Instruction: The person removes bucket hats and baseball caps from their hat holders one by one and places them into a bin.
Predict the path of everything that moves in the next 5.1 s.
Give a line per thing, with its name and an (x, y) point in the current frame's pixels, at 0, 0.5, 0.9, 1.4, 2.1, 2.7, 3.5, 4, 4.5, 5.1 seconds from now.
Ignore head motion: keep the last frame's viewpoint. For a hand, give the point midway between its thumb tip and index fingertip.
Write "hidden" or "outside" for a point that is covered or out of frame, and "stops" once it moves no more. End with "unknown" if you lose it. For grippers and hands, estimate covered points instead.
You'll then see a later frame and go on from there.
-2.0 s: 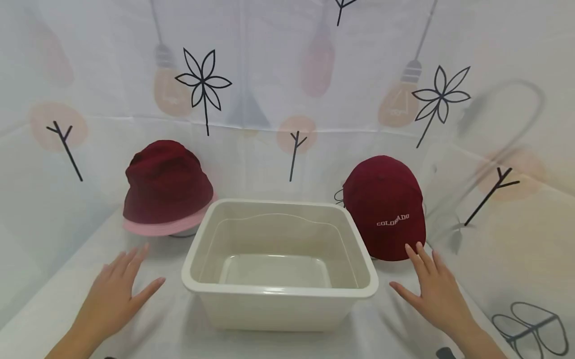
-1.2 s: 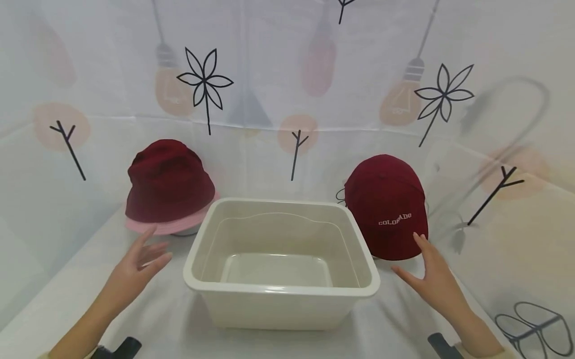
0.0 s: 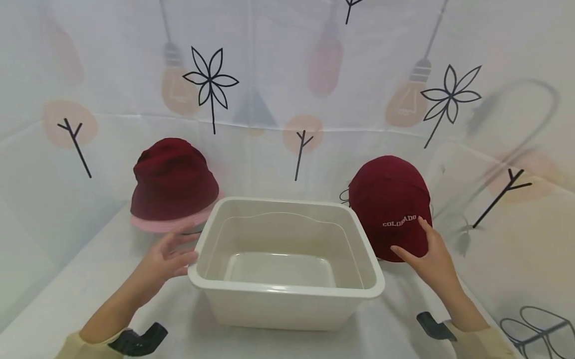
right hand: (418, 233) (423, 222) (426, 212) (428, 203) (433, 196) (429, 195) (433, 196) (435, 193) (438, 187) (443, 177)

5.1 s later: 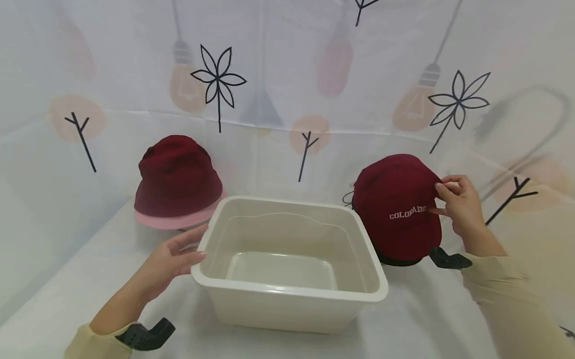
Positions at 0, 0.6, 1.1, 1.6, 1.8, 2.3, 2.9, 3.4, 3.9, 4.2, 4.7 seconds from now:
maroon Colorado baseball cap: (398, 203) (398, 192) (396, 180) (390, 172) (382, 169) (359, 166) (333, 171) (309, 186) (291, 206) (286, 220) (284, 242)
right hand: (449, 183) (458, 168) (460, 155) (455, 146) (447, 142) (423, 135) (396, 139) (368, 151) (341, 162) (328, 172) (309, 194)

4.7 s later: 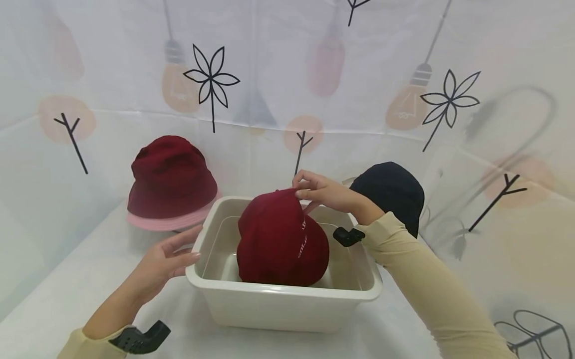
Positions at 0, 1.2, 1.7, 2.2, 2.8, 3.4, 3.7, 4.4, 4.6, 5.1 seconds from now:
maroon Colorado baseball cap: (279, 241) (261, 263) (263, 265) (260, 268) (264, 265) stops
right hand: (303, 193) (269, 227) (266, 254) (249, 260) (258, 238) (290, 244) (312, 243) (358, 254) (370, 253) (392, 247)

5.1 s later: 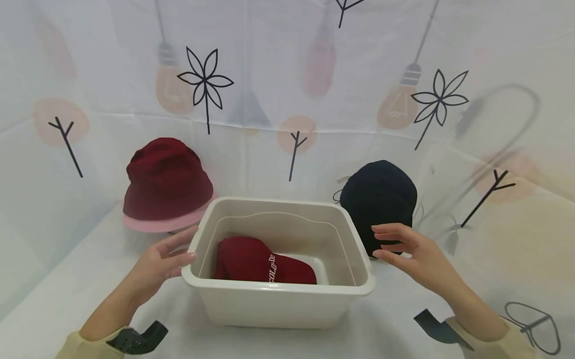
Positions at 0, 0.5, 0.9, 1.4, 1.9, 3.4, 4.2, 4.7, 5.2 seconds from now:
navy baseball cap with white R: (379, 206) (379, 206) (379, 206) (379, 206) (379, 206) (378, 208) (382, 199) (385, 191) (385, 178)
right hand: (383, 243) (397, 233) (404, 227) (409, 218) (413, 207) (416, 200) (429, 184) (437, 173) (442, 158)

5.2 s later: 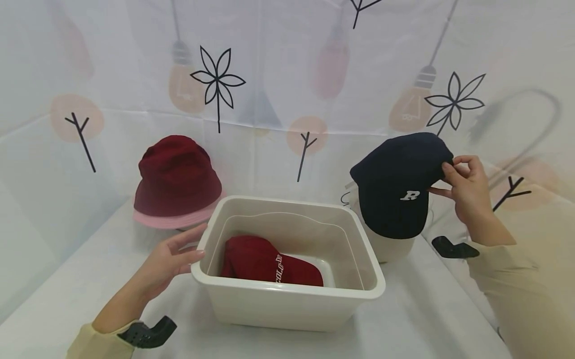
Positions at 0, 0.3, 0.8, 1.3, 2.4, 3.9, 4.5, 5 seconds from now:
navy baseball cap with white R: (398, 182) (397, 176) (384, 170) (359, 170) (309, 195) (284, 242) (272, 245) (269, 255)
right hand: (457, 163) (456, 156) (445, 147) (423, 146) (365, 165) (311, 208) (299, 216) (297, 242)

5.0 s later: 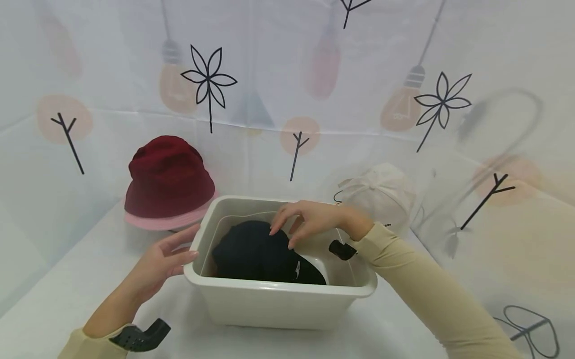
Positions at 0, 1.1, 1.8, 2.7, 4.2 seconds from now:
right hand: (289, 242) (255, 260) (283, 245) (345, 237) (400, 226)

